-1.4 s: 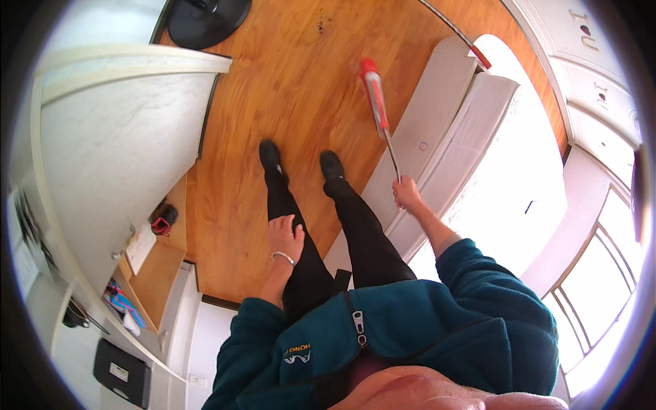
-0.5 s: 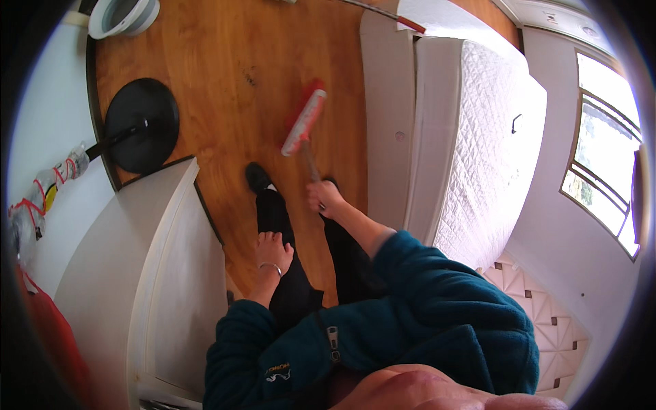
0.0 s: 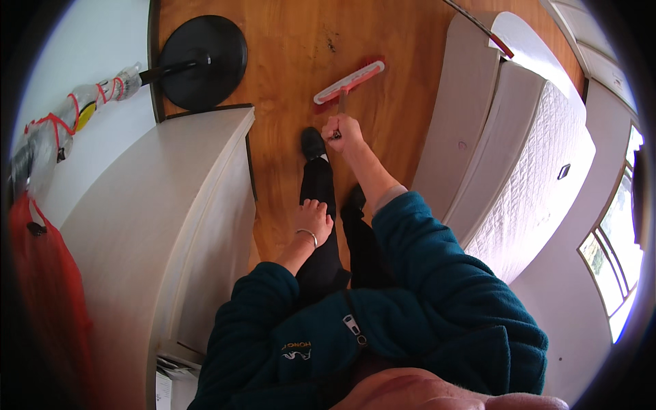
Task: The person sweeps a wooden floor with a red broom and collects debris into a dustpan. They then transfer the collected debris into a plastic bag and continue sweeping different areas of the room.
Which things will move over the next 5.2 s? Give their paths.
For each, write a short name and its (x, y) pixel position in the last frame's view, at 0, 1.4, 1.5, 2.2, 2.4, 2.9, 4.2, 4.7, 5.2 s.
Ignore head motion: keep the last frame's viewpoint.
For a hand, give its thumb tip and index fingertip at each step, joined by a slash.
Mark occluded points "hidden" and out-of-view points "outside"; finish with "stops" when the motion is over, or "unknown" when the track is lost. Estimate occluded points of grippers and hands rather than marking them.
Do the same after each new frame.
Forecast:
red broom with metal handle: (348, 84) (270, 39) (275, 37) (250, 52) (253, 50) (235, 59) (316, 39) (300, 55) (333, 39)
left hand: (327, 217)/(324, 209) (362, 193)/(353, 187) (362, 193)/(353, 187) (363, 196)/(354, 189) (362, 198)/(352, 191) (358, 196)/(349, 189) (357, 193)/(348, 185) (365, 196)/(357, 191) (363, 161)/(357, 151)
right hand: (333, 118)/(340, 124) (315, 69)/(309, 64) (319, 67)/(313, 62) (304, 101)/(298, 95) (290, 89)/(287, 84) (282, 89)/(273, 83) (386, 92)/(379, 71) (362, 52)/(353, 49) (421, 89)/(410, 70)

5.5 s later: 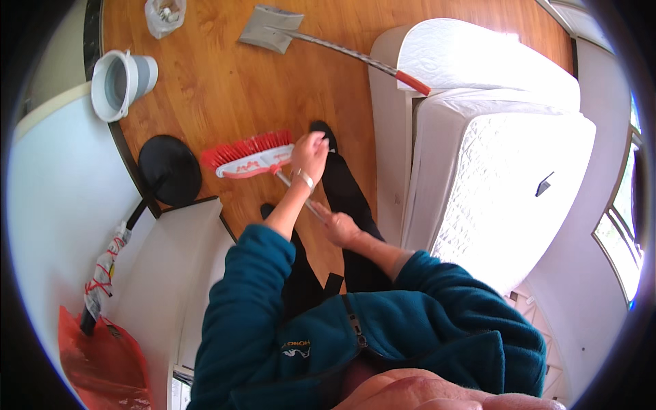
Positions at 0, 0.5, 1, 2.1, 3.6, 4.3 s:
red broom with metal handle: (254, 160) (274, 137) (274, 143) (303, 31) (228, 199) (230, 211)
long-handled metal dustpan: (272, 29) (274, 30) (272, 32) (253, 203) (263, 191) (265, 198)
left hand: (326, 140)/(322, 134) (370, 58)/(371, 63) (378, 60)/(379, 65) (299, 302)/(295, 304) (280, 273)/(279, 272) (287, 272)/(285, 269)
right hand: (324, 224)/(316, 201) (323, 219)/(322, 213) (317, 217)/(316, 204) (332, 65)/(329, 60) (282, 237)/(280, 219) (295, 232)/(285, 218)

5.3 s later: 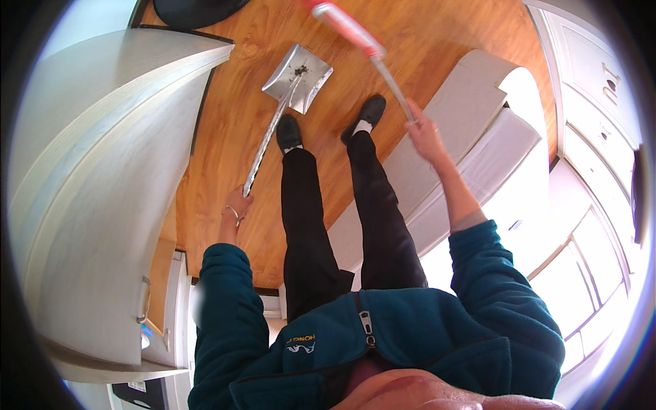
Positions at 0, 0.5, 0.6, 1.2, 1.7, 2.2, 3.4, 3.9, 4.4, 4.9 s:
red broom with metal handle: (348, 29) (296, 54) (298, 47) (496, 35) (497, 48) (478, 16) (470, 1) outside outside outside
long-handled metal dustpan: (297, 78) (288, 92) (292, 88) outside hidden hidden hidden hidden outside outside
left hand: (252, 196)/(247, 194) (238, 199)/(235, 196) (237, 198)/(234, 195) (301, 132)/(292, 133) outside unknown
right hand: (407, 122)/(407, 100) (345, 133)/(343, 112) (358, 146)/(355, 125) (491, 114)/(487, 100) (503, 127)/(501, 116) (497, 91)/(490, 79) (497, 78)/(487, 68) (502, 65)/(493, 54) (500, 67)/(490, 56) (523, 44)/(515, 35)

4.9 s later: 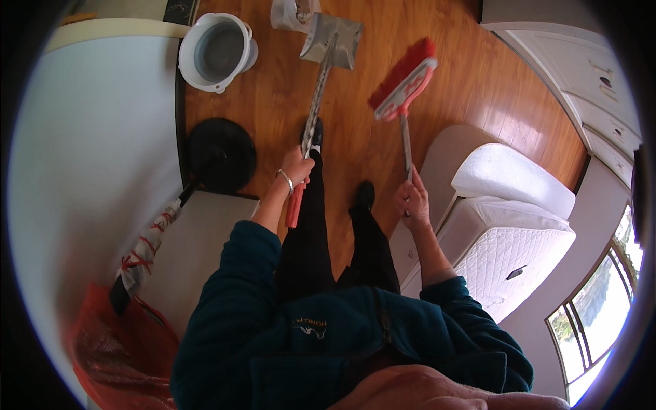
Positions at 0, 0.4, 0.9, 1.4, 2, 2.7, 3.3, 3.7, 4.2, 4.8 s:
red broom with metal handle: (405, 86) outside outside outside outside (365, 23) outside outside (340, 37) (288, 29)
long-handled metal dustpan: (332, 41) (316, 13) (314, 19) (303, 21) (350, 49) (310, 78) (302, 78) (300, 74) (281, 82) (273, 90)
small white plastic bag: (292, 13) (292, 13) (292, 13) (292, 13) (292, 13) (292, 13) outside hidden hidden hidden
left hand: (310, 160)/(306, 159) (338, 127)/(334, 129) (365, 121)/(362, 122) (373, 109)/(369, 113) (375, 159)/(369, 162) (361, 181)/(354, 181) (356, 181)/(349, 182) (358, 178)/(353, 178) (351, 177)/(345, 178) (349, 180)/(344, 181)
right hand: (406, 183)/(409, 165) (401, 88)/(397, 71) (350, 9)/(355, 15) (366, 22)/(361, 19) (426, 56)/(419, 44) (411, 72)/(409, 58) (344, 29)/(339, 17) outside (404, 67)/(396, 55) (336, 56)/(327, 45)

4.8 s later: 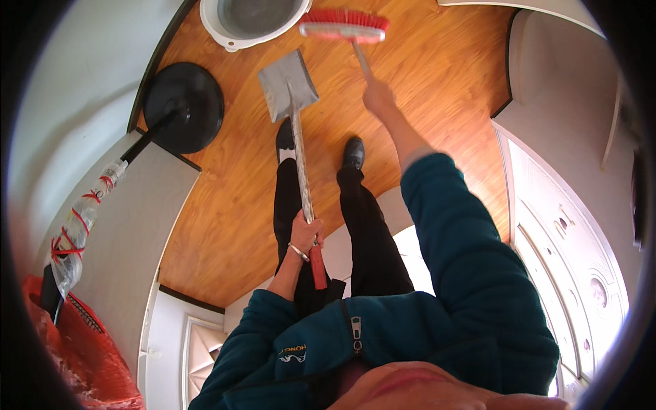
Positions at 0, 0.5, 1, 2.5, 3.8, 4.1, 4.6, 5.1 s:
red broom with metal handle: (343, 29) (394, 77) (375, 98) (452, 39) (384, 131) (358, 136) (366, 89) (324, 155)
long-handled metal dustpan: (288, 85) (288, 90) (307, 86) (318, 76) (316, 97) (300, 105) (256, 164) (251, 196)
left hand: (321, 220)/(314, 218) (319, 219)/(314, 217) (317, 219)/(311, 216) (323, 215)/(317, 212) (298, 227)/(292, 222) (290, 234)/(284, 231) (263, 282)/(259, 280) (257, 297)/(253, 294)
right hand: (370, 89)/(367, 71) (438, 147)/(437, 131) (396, 163)/(395, 149) (455, 89)/(452, 84) (358, 175)/(362, 170) (361, 188)/(359, 189) (367, 130)/(366, 118) (372, 205)/(365, 190)

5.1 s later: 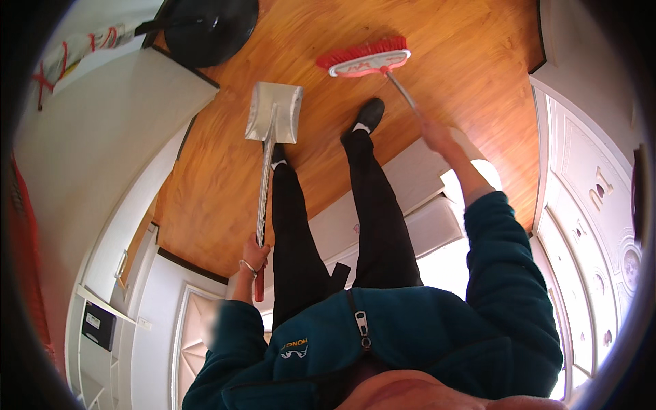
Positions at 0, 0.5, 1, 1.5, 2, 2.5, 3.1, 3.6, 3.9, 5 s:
red broom with metal handle: (368, 61) (277, 72) (388, 55) (442, 37) (332, 62) (386, 54) (397, 26) (380, 79) (420, 93) (260, 84)
long-handled metal dustpan: (274, 113) (245, 150) (284, 117) (321, 97) (329, 89) (332, 83) (327, 85) (320, 88) (285, 111) (277, 102)
left hand: (267, 245)/(262, 242) (264, 272)/(259, 270) (270, 249)/(266, 243) (262, 208)/(257, 198) (251, 178)/(249, 168) (245, 165)/(244, 151) (249, 176)/(248, 164) (232, 171)/(231, 160) (207, 199)/(206, 190) (208, 183)/(207, 174)
right hand: (422, 123)/(414, 106) (341, 79)/(330, 73) (456, 85)/(445, 75) (458, 79)/(458, 77) (393, 141)/(390, 125) (395, 138)/(397, 124) (408, 79)/(409, 74) (398, 184)/(403, 172) (404, 146)/(403, 148) (310, 166)/(310, 149)

